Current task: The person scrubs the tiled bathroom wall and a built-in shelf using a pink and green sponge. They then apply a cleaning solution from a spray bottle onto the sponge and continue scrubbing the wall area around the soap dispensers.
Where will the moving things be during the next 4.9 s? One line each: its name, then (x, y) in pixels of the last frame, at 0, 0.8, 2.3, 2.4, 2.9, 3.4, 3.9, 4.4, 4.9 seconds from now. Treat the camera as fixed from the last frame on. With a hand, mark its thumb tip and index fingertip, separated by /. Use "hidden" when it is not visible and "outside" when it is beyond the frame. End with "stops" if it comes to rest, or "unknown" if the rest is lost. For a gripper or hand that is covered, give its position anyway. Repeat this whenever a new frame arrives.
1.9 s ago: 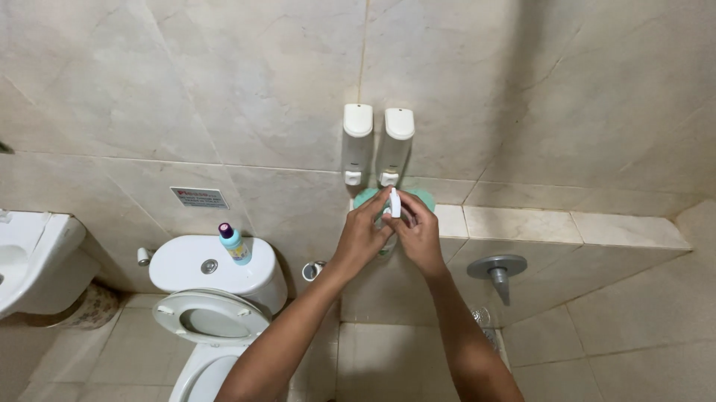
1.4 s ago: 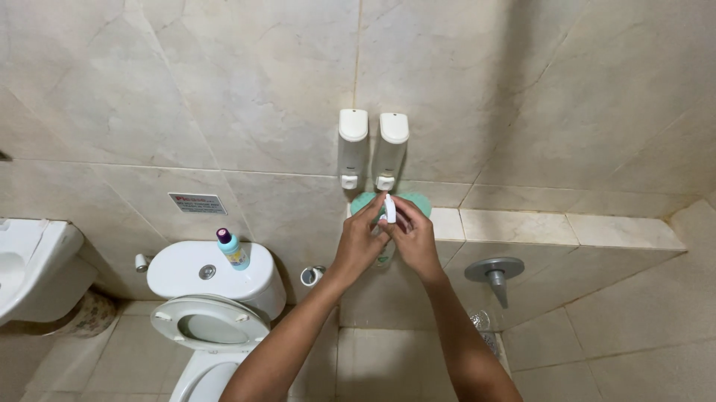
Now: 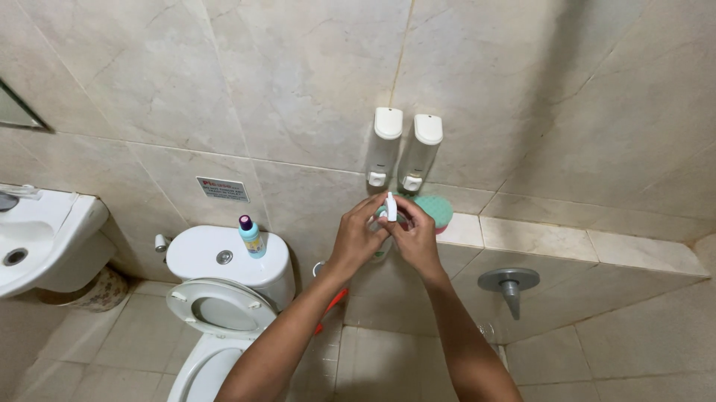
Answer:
clear spray bottle with white nozzle: (386, 226) (405, 226) (440, 234) (437, 237) (432, 234) (418, 232) (394, 228) (364, 228) (354, 214)
left hand: (388, 225)/(386, 191) (409, 229)/(408, 193) (448, 238)/(441, 207) (443, 241)/(437, 209) (436, 235)/(432, 206) (426, 229)/(417, 199) (398, 226)/(391, 192) (367, 223)/(368, 191) (358, 211)/(362, 177)
right hand: (380, 220)/(387, 195) (399, 222)/(407, 198) (432, 235)/(431, 211) (427, 234)/(425, 212) (423, 232)/(421, 211) (408, 226)/(409, 204) (385, 219)/(388, 195) (360, 216)/(371, 196) (350, 204)/(364, 185)

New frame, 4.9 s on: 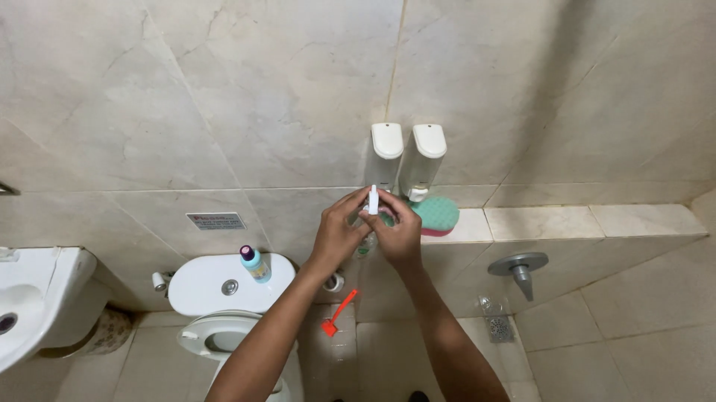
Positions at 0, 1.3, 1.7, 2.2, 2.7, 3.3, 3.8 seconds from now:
clear spray bottle with white nozzle: (369, 223) (363, 238) (369, 238) (381, 233) (387, 232) (398, 230) (419, 239)
left hand: (373, 221)/(371, 183) (373, 232)/(372, 201) (380, 227)/(379, 201) (387, 229)/(384, 201) (394, 232)/(390, 203) (403, 229)/(400, 197) (430, 244)/(432, 207)
right hand: (363, 213)/(374, 190) (365, 222)/(375, 204) (373, 222)/(381, 206) (381, 223)/(389, 207) (387, 222)/(394, 206) (396, 223)/(402, 203) (421, 229)/(428, 210)

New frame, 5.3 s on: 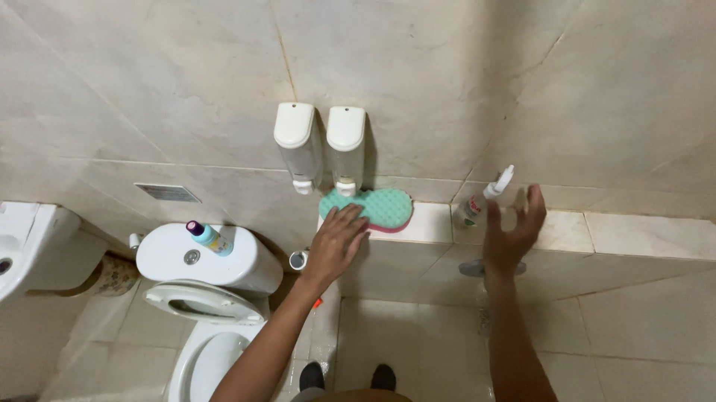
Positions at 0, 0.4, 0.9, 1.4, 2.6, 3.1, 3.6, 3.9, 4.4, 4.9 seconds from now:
pink and green sponge: (367, 209) (374, 217) (371, 221) (354, 213) (331, 197) (335, 201) (328, 207) (329, 210) (332, 211) (323, 205)
left hand: (363, 234)/(364, 219) (317, 228)/(332, 219) (320, 222)/(329, 211) (328, 230)/(332, 227) (320, 202)/(332, 196) (342, 222)/(334, 201) (334, 228)/(293, 187) (326, 232)/(305, 186) (328, 233)/(329, 194) (318, 222)/(318, 189)
right hand: (485, 200)/(527, 182) (401, 243)/(415, 227) (375, 240)/(393, 205) (352, 235)/(364, 208) (321, 189)/(341, 187) (327, 188)/(342, 188) (320, 189)/(337, 188) (318, 188)/(336, 188) (321, 188)/(334, 187) (325, 189)/(337, 189)

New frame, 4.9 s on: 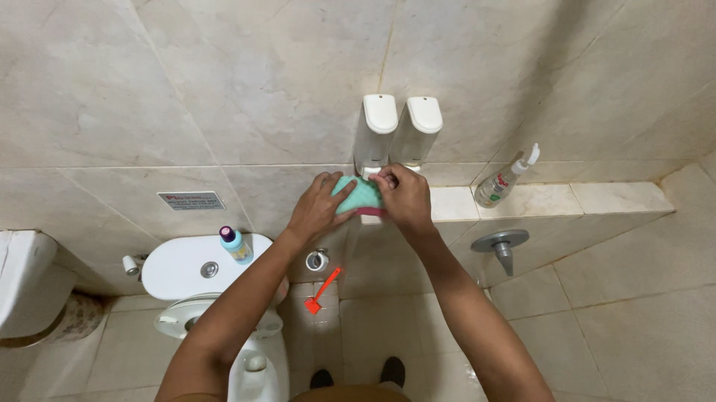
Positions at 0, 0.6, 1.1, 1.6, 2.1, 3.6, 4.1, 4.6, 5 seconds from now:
pink and green sponge: (358, 195) (356, 194) (353, 192) (356, 191) (356, 192) (358, 208) (379, 219) (384, 217) (393, 219)
left hand: (354, 212)/(355, 181) (352, 209)/(354, 178) (353, 208)/(353, 176) (355, 204)/(355, 174) (352, 208)/(354, 177) (348, 224)/(350, 194) (360, 243)/(363, 209) (371, 239)/(368, 208) (374, 242)/(376, 210)
right hand: (372, 178)/(381, 177) (379, 178)/(383, 179) (375, 177)/(381, 179) (375, 174)/(382, 175) (376, 176)/(383, 179) (385, 190)/(392, 190) (349, 248)/(368, 210) (370, 266)/(385, 223) (376, 272)/(383, 227)

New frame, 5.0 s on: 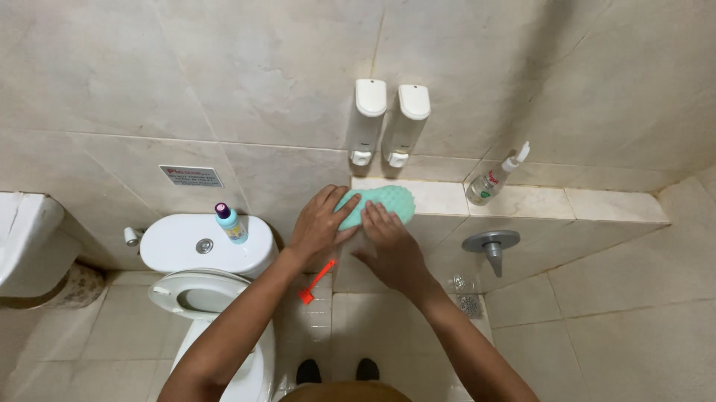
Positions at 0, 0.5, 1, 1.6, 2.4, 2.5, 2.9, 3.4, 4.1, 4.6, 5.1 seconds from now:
pink and green sponge: (374, 205) (392, 197) (393, 189) (396, 189) (392, 155) (392, 152) (376, 132) (375, 135) (365, 130) (407, 126) (389, 148)
left hand: (354, 227)/(357, 195) (371, 220)/(376, 188) (373, 216)/(376, 183) (388, 214)/(384, 182) (383, 166)/(370, 143) (383, 159)/(366, 137) (373, 172)/(380, 149) (370, 161)/(385, 139) (359, 156)/(373, 134) (410, 151)/(427, 129) (398, 168)/(411, 147)
right hand: (352, 256)/(364, 212) (386, 249)/(396, 206) (389, 236)/(403, 188) (389, 219)/(401, 174) (387, 196)/(397, 161) (388, 185)/(396, 155) (394, 151)/(396, 130) (374, 163)/(393, 140) (378, 154)/(387, 133) (427, 141)/(438, 119) (410, 155)/(410, 137)

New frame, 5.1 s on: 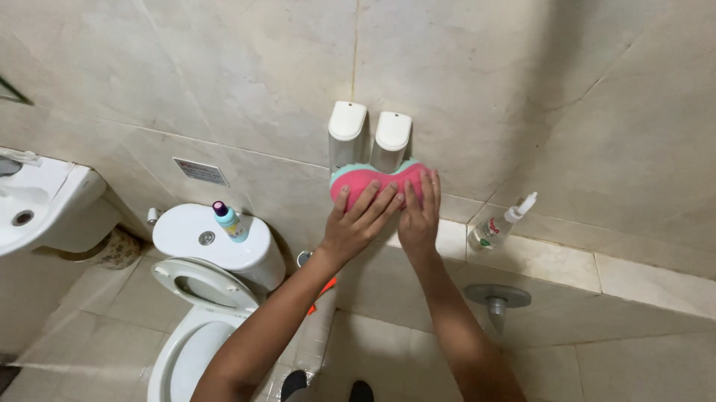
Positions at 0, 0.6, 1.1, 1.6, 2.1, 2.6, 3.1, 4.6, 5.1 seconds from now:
pink and green sponge: (380, 186) (366, 189) (377, 163) (349, 167) (334, 153) (345, 166) (356, 179) (367, 229) (352, 220)
left hand: (384, 210)/(399, 190) (369, 212)/(381, 196) (368, 185)/(383, 171) (333, 186)/(348, 178) (326, 167)/(332, 159) (332, 181)/(343, 174) (349, 199)/(357, 188) (348, 239)/(323, 200) (337, 229)/(330, 201)
right hand: (408, 196)/(407, 178) (397, 201)/(388, 182) (397, 185)/(392, 166) (370, 198)/(360, 178) (343, 186)/(331, 164) (356, 197)/(344, 177) (382, 208)/(370, 189) (395, 230)/(411, 224) (370, 236)/(397, 212)

